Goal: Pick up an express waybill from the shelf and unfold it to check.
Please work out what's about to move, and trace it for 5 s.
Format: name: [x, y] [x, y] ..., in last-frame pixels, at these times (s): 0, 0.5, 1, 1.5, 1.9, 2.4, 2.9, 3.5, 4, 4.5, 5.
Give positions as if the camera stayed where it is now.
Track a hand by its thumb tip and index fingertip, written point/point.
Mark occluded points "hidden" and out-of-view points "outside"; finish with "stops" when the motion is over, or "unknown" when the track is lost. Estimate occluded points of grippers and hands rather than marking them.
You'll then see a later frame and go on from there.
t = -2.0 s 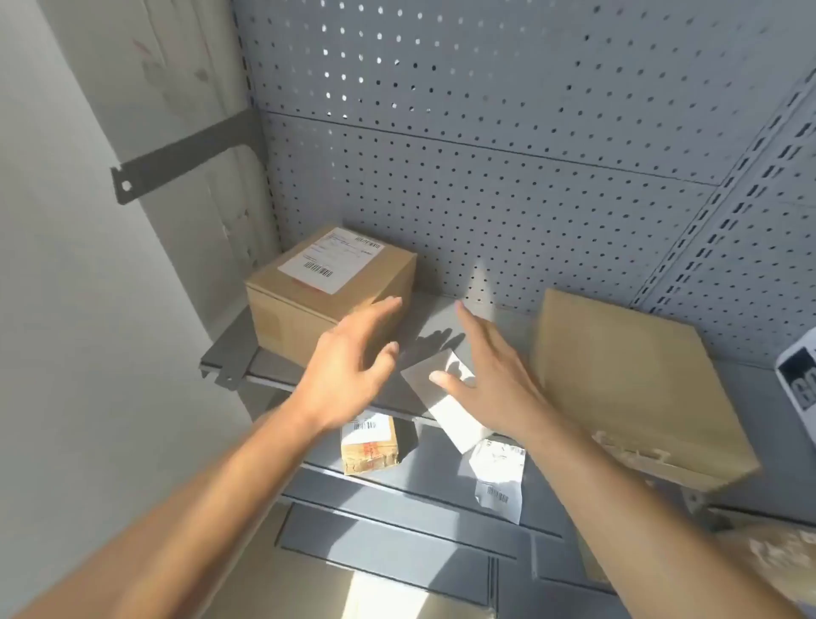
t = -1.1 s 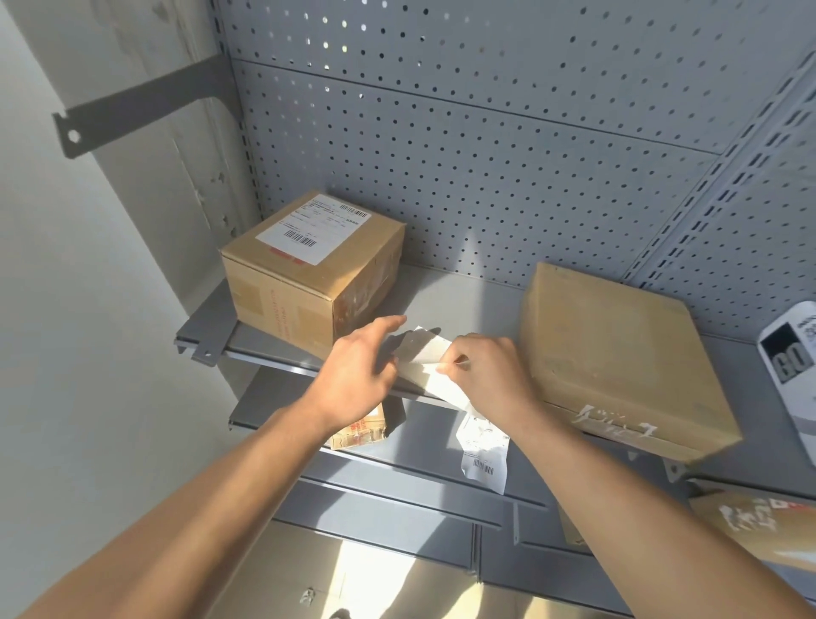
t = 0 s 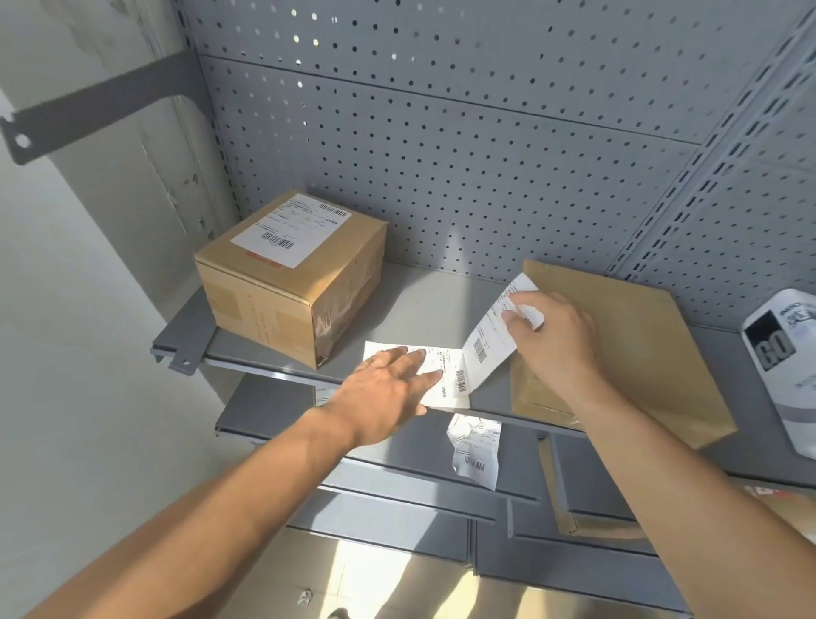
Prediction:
white printed express waybill: [497, 334] [495, 345] [498, 352] [502, 357] [498, 366] [499, 367] [510, 365] [557, 378] [621, 321] [628, 304] [676, 243]
white printed express waybill: [423, 373] [431, 380] [371, 369] [377, 371] [377, 374] [375, 375] [371, 376] [443, 392] [596, 487] stops
left hand: [426, 404]/[440, 365] [435, 364]/[429, 347] [453, 373]/[435, 359] [438, 382]/[437, 357] [439, 383]/[436, 356] [440, 380]/[435, 373] [439, 382]/[439, 358] [437, 351]/[453, 337] [604, 268]/[586, 258] [589, 242]/[578, 271] [621, 190]/[624, 214]
right hand: [511, 314]/[510, 298] [516, 291]/[519, 288] [514, 309]/[516, 323] [524, 317]/[529, 336] [523, 326]/[526, 343] [533, 331]/[538, 351] [556, 329]/[563, 353] [579, 311]/[579, 315] [608, 232]/[616, 236] [636, 211]/[647, 195] [726, 212]/[792, 131]

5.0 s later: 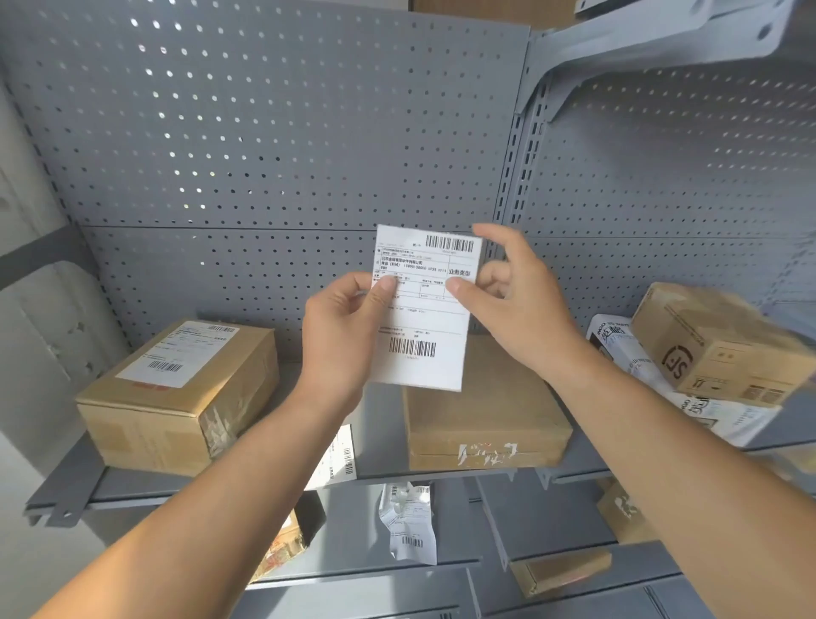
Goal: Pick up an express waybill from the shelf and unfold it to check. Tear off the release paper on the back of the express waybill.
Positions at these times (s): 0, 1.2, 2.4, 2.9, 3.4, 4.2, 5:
white printed express waybill: [423, 308] [390, 236] [376, 236] [426, 359] [424, 358] [412, 320] [358, 291]
left hand: [388, 281]/[397, 295] [361, 319]/[365, 310] [346, 319]/[350, 312] [338, 288]/[336, 274] [439, 301]/[437, 307] [383, 285]/[383, 304] [295, 259]/[303, 280]
right hand: [454, 283]/[473, 232] [460, 292]/[452, 308] [444, 322]/[440, 328] [453, 309]/[449, 317] [435, 299]/[440, 309] [459, 311]/[452, 313] [491, 296]/[482, 299]

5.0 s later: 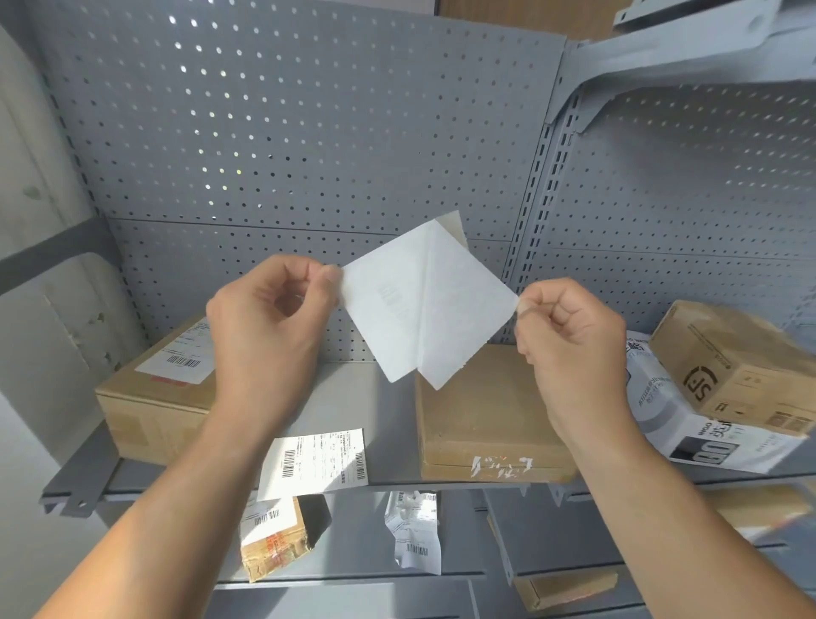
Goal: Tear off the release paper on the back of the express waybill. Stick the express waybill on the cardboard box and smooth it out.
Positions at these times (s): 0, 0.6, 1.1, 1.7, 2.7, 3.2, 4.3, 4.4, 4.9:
white printed express waybill: [389, 300] [350, 307] [304, 291] [315, 295] [568, 319] [562, 314] [524, 351] [523, 349] [495, 354]
translucent white release paper: [464, 306] [477, 307] [515, 313] [545, 323] [646, 332] [623, 349] [594, 372] stops
left hand: [328, 265]/[334, 287] [272, 278]/[285, 293] [209, 280]/[230, 286] [250, 275]/[269, 286] [521, 303]/[529, 319] [516, 309]/[525, 321] [479, 326]/[481, 335] [477, 326]/[478, 333] [455, 318]/[456, 325]
right hand: [522, 311]/[514, 314] [548, 311]/[538, 311] [585, 317]/[582, 312] [589, 323]/[587, 313] [672, 334]/[667, 330] [621, 339]/[618, 342] [560, 312]/[567, 279] [547, 301]/[542, 267] [490, 318]/[479, 313]

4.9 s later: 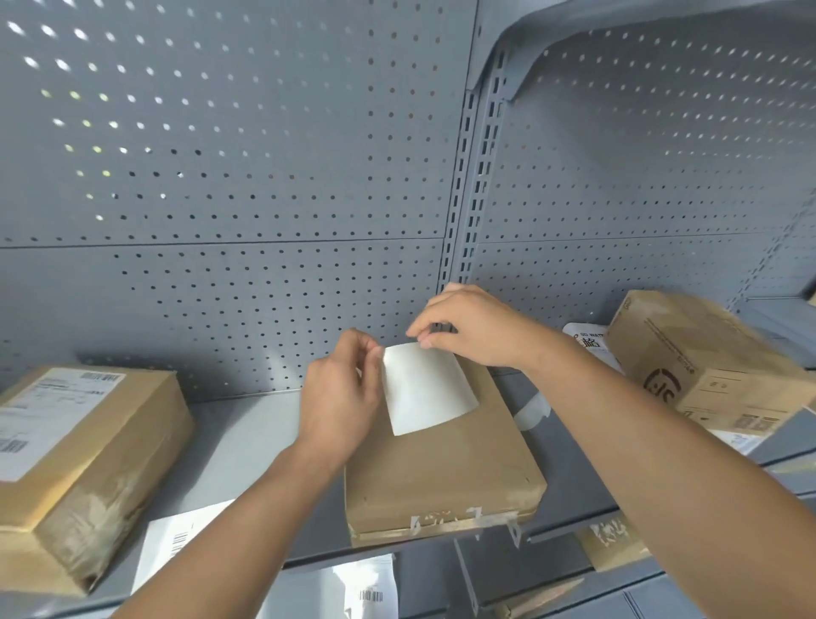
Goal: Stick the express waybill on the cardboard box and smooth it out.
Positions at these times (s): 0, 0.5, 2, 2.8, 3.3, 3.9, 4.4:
white printed express waybill: [427, 387] [411, 380] [431, 348] [426, 372] [424, 411] [424, 409] [422, 415]
left hand: [373, 347]/[374, 356] [366, 347]/[368, 341] [395, 361]/[397, 350] [396, 382]/[394, 365] [392, 431]/[399, 404] [385, 427]/[398, 405] [398, 435]/[400, 392]
right hand: [419, 341]/[406, 335] [417, 333]/[414, 339] [466, 318]/[454, 315] [456, 381]/[454, 359] [448, 412]/[444, 389] [445, 415]/[445, 394] [444, 423]/[448, 402]

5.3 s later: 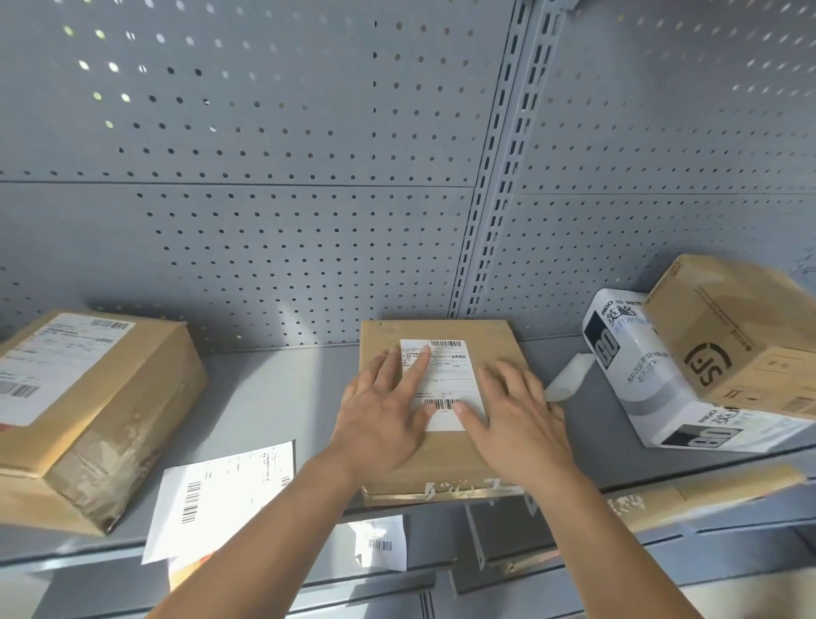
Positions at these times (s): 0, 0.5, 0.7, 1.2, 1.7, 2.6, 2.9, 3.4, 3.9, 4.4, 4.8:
left hand: [431, 401]/[425, 346] [415, 400]/[418, 347] [441, 402]/[415, 347] [403, 396]/[409, 353] [409, 381]/[403, 339] [395, 376]/[407, 334] [398, 374]/[404, 334] [441, 378]/[406, 339] [394, 369]/[405, 340] [435, 358]/[403, 325] [436, 353]/[403, 325]
right hand: [458, 400]/[480, 366] [487, 398]/[484, 366] [451, 406]/[480, 368] [480, 395]/[482, 367] [481, 385]/[483, 366] [477, 371]/[473, 351] [466, 368]/[482, 340] [448, 378]/[473, 347] [476, 372]/[476, 350] [461, 341]/[483, 336] [442, 356]/[476, 333]

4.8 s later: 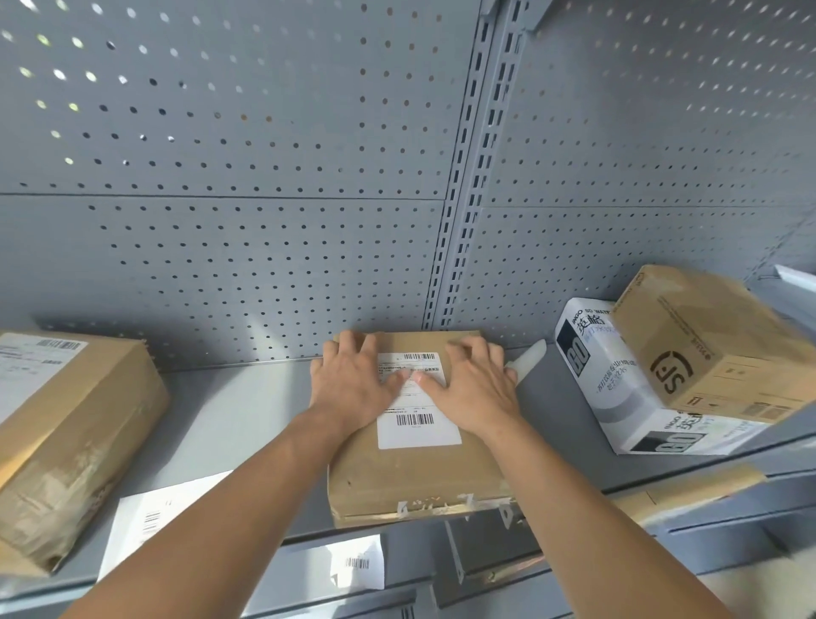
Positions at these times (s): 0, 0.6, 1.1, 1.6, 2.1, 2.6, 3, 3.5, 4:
left hand: [408, 366]/[376, 338] [362, 367]/[377, 340] [407, 370]/[376, 344] [372, 364]/[373, 341] [398, 354]/[378, 338] [393, 347]/[371, 332] [361, 360]/[370, 326] [403, 349]/[371, 331] [361, 359]/[370, 329]
right hand: [414, 370]/[449, 345] [448, 362]/[445, 354] [414, 369]/[446, 346] [443, 364]/[445, 352] [418, 348]/[446, 339] [433, 346]/[441, 340] [448, 350]/[442, 336] [415, 350]/[439, 330] [442, 345]/[440, 322]

